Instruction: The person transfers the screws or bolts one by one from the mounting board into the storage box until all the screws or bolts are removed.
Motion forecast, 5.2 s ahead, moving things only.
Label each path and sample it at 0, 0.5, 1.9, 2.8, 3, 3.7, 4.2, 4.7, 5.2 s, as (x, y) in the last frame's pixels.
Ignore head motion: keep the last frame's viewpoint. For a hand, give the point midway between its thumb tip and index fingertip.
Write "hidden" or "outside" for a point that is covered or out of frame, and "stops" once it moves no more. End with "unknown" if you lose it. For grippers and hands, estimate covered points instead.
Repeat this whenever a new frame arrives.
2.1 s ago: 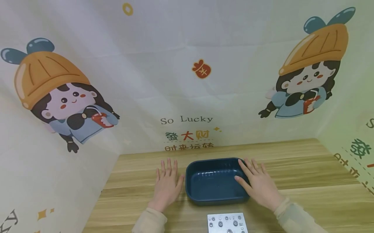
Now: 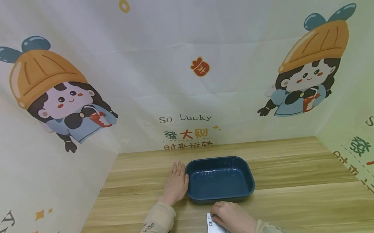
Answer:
silver bolt: hidden hidden (214, 191) (214, 172) (215, 173) (212, 181) stops
right hand: (206, 211) (206, 209) (207, 182) (207, 164) (207, 164) (208, 168) (209, 174) (213, 203) (216, 210)

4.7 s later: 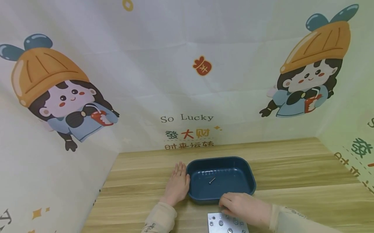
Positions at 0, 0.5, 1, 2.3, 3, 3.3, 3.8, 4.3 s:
silver bolt: (227, 217) (227, 216) (227, 216) (219, 183) (214, 166) (213, 165) (214, 172) (215, 178)
right hand: (214, 203) (217, 211) (218, 211) (213, 178) (208, 161) (206, 160) (207, 166) (209, 172)

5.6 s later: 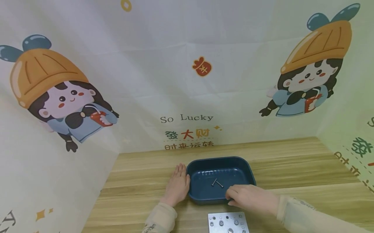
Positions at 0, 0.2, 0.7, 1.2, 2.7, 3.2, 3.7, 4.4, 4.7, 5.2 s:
thin silver bolt: (240, 216) (240, 216) (240, 216) (240, 215) (229, 199) (221, 182) (213, 172) (215, 173) (214, 175) (212, 177)
right hand: (221, 195) (226, 205) (230, 210) (230, 210) (222, 191) (214, 177) (206, 167) (207, 166) (207, 169) (208, 169)

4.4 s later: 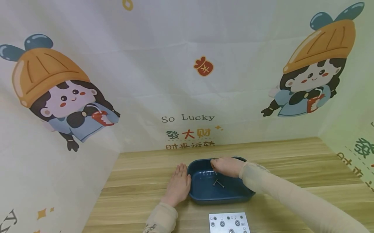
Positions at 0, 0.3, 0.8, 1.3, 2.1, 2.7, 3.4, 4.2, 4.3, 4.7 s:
thin silver bolt: (216, 173) (215, 175) (211, 179) stops
wide-headed silver bolt: (213, 225) (213, 225) (213, 225) (213, 225) (213, 225) hidden hidden (211, 221) (211, 216) (214, 193)
right hand: (208, 166) (208, 169) (209, 170) (208, 172) (203, 207) (204, 215) (203, 215) (204, 212) (204, 208) (208, 187)

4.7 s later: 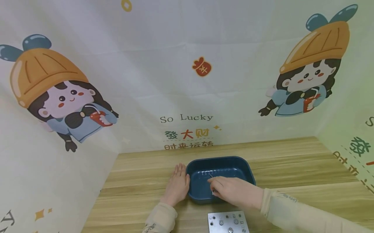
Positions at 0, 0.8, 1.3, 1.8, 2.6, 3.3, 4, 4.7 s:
wide-headed silver bolt: (213, 192) (215, 159) (215, 162) (219, 170) (224, 175) stops
right hand: (207, 186) (209, 158) (208, 159) (212, 166) (215, 168) (219, 190) (220, 225) (221, 227)

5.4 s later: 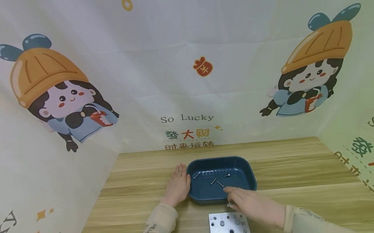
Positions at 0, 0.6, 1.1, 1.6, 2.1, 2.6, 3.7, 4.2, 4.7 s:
large silver bolt: (229, 203) (224, 165) (222, 157) (220, 162) (221, 174) (217, 178) stops
right hand: (222, 197) (219, 162) (216, 154) (214, 158) (215, 169) (215, 170) (223, 185) (229, 215) (231, 230)

